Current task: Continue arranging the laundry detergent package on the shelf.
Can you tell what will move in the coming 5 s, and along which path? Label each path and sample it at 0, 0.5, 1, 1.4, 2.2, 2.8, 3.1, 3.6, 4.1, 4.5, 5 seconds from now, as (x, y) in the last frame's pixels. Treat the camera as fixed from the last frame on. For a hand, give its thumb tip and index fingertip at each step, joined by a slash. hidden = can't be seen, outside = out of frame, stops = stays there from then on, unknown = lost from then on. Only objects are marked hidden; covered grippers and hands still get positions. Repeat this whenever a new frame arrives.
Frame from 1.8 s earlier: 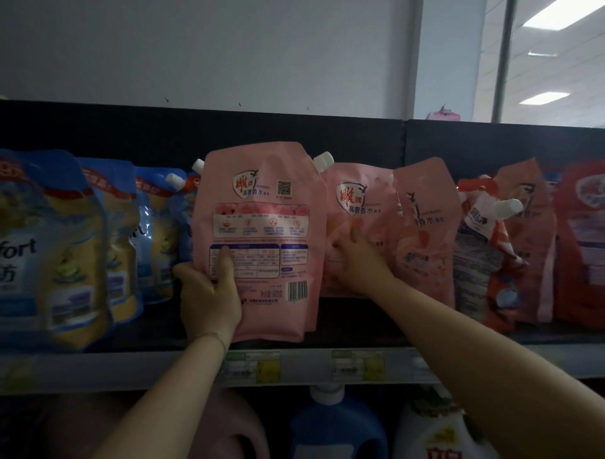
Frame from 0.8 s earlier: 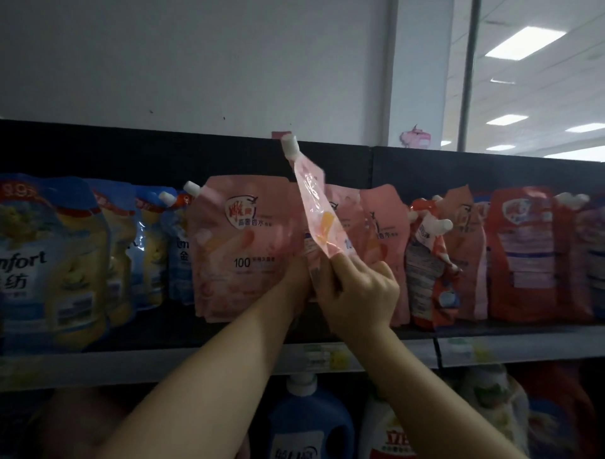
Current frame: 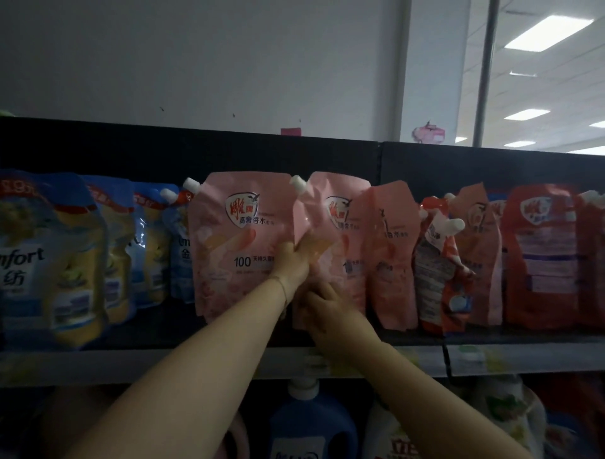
pink spouted detergent pouch: (243, 244) (243, 244) (243, 244) (238, 245) (218, 240) (180, 219) (238, 207) (326, 256) (323, 251) (319, 252) (319, 254)
left hand: (316, 228)/(319, 251) (305, 295)/(313, 246) (292, 293)/(315, 250) (232, 256)/(203, 240) (158, 233)/(176, 252) (102, 222)/(131, 240) (164, 220)/(187, 223) (279, 260)/(273, 256) (279, 259)/(279, 255) (250, 256)/(222, 257) (266, 263)/(238, 261)
right hand: (304, 314)/(302, 305) (306, 295)/(325, 272) (310, 307)/(321, 277) (295, 296)/(306, 297) (213, 316)/(262, 267) (171, 300)/(247, 230) (239, 284)/(303, 218) (324, 312)/(370, 259) (291, 299)/(341, 257) (293, 301)/(322, 256) (291, 301)/(321, 256)

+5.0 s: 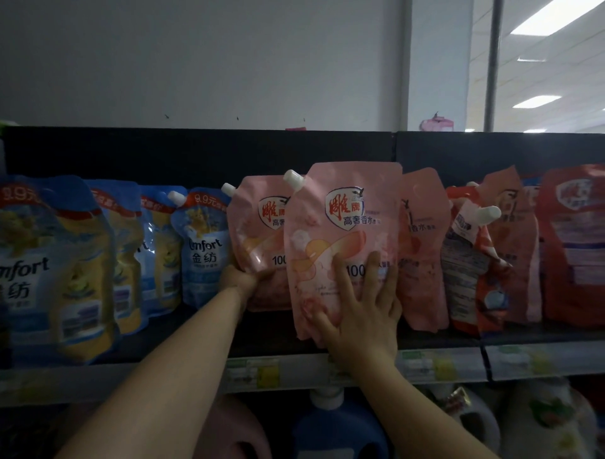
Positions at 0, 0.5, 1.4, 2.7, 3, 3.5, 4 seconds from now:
pink spouted detergent pouch: (344, 251) (343, 249) (345, 250) (256, 248) (278, 242) (273, 241) (269, 242)
left hand: (281, 265)/(251, 264) (276, 240)/(266, 251) (260, 264)/(270, 277) (242, 313)/(230, 243) (271, 294)/(249, 235) (243, 294)/(238, 225) (311, 308)/(303, 284)
right hand: (312, 304)/(342, 254) (312, 303)/(342, 254) (312, 305)/(363, 254) (259, 312)/(236, 258) (279, 307)/(263, 250) (260, 315)/(259, 257) (326, 296)/(334, 301)

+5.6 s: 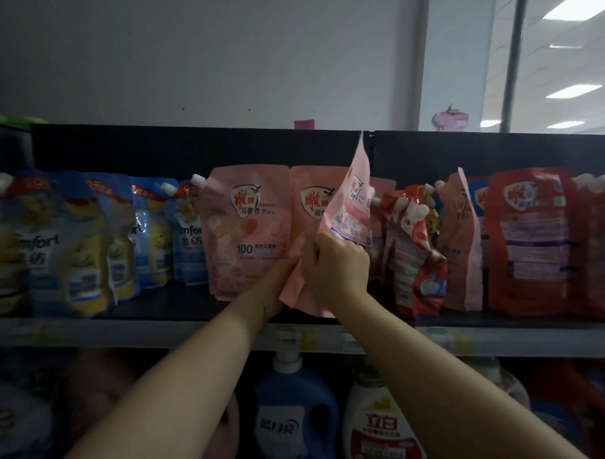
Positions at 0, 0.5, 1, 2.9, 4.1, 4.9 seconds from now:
pink spouted detergent pouch: (338, 232) (328, 232) (291, 207) (237, 242) stops
pink spouted detergent pouch: (382, 213) (382, 213) (382, 213) (382, 213) (393, 219) (402, 198)
red OMO detergent pouch: (416, 257) (416, 257) (416, 257) (423, 240) (453, 238) (454, 237)
red OMO detergent pouch: hidden hidden hidden (398, 218) (419, 216) (419, 211)
right hand: (311, 241)/(322, 261) (306, 229)/(321, 258) (311, 229)/(327, 247) (371, 274)/(366, 243) (393, 257)/(388, 249) (394, 256)/(388, 248)

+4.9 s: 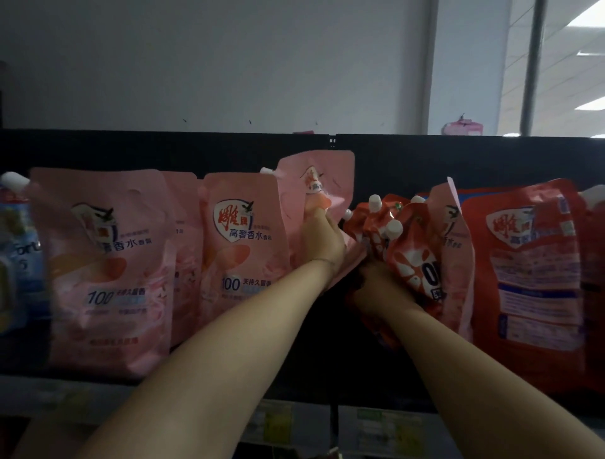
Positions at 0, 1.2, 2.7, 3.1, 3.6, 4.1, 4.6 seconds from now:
pink spouted detergent pouch: (106, 272) (106, 272) (110, 268) (109, 266) (99, 271) (125, 264) (128, 267)
pink spouted detergent pouch: (317, 216) (298, 142) (248, 266) (235, 272) (219, 272) (242, 264) (251, 263)
red OMO detergent pouch: (414, 270) (380, 288) stops
red OMO detergent pouch: (376, 232) hidden (350, 257) stops
left hand: (324, 209)/(327, 209) (336, 183)/(318, 200) (215, 255)/(190, 259) (197, 264)/(161, 251) (128, 322)/(87, 237) (153, 322)/(150, 235) (146, 342)/(167, 262)
right hand: (348, 289)/(344, 278) (314, 228)/(297, 216) (307, 266)/(299, 263) (291, 265)/(301, 259) (173, 345)/(183, 271) (186, 331)/(208, 266) (195, 326)/(213, 263)

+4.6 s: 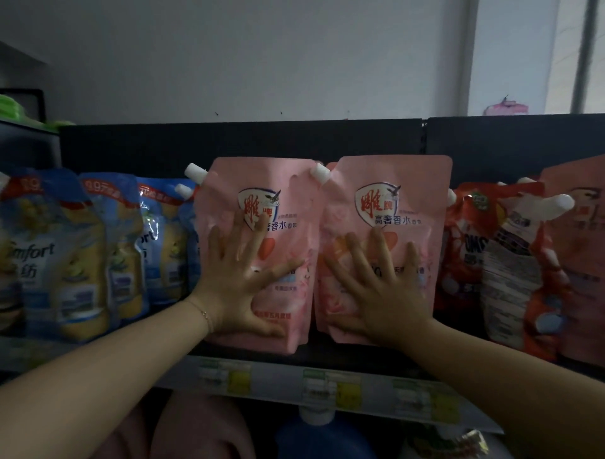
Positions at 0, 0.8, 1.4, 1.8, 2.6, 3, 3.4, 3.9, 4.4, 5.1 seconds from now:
red OMO detergent pouch: (522, 276) (522, 276) (522, 276) (522, 276) (527, 262) (520, 254) (539, 269) (546, 262) (579, 264) (570, 262)
red OMO detergent pouch: (468, 246) (468, 246) (468, 246) (468, 246) (468, 246) hidden hidden hidden (489, 238) (446, 239)
left hand: (289, 325)/(300, 249) (297, 311)/(297, 247) (381, 308)/(378, 287) (498, 336)/(489, 309) (557, 318)/(506, 270) (522, 342)/(506, 296) (552, 290)/(503, 260) (525, 267)/(505, 245) (513, 267)/(516, 253) (455, 258)/(430, 241)
right hand: (328, 310)/(334, 250) (327, 323)/(327, 255) (427, 320)/(433, 320) (533, 343)/(538, 346) (563, 342)/(567, 352) (564, 334)/(569, 339) (555, 340)/(561, 273) (541, 349)/(542, 277) (524, 324)/(572, 248) (516, 321)/(566, 248)

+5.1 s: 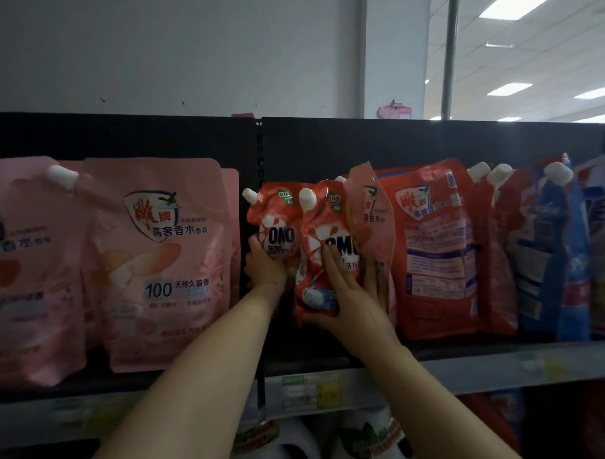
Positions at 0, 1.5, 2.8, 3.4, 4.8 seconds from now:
red OMO detergent pouch: (329, 254) (322, 253) (323, 256) (325, 249) (292, 257)
left hand: (287, 252)/(264, 238) (272, 253)/(278, 256) (261, 265)/(256, 261) (304, 268)/(297, 267) (248, 233)/(250, 230)
right hand: (301, 310)/(330, 241) (295, 316)/(320, 241) (298, 319)/(329, 244) (304, 301)/(342, 240) (287, 314)/(327, 261)

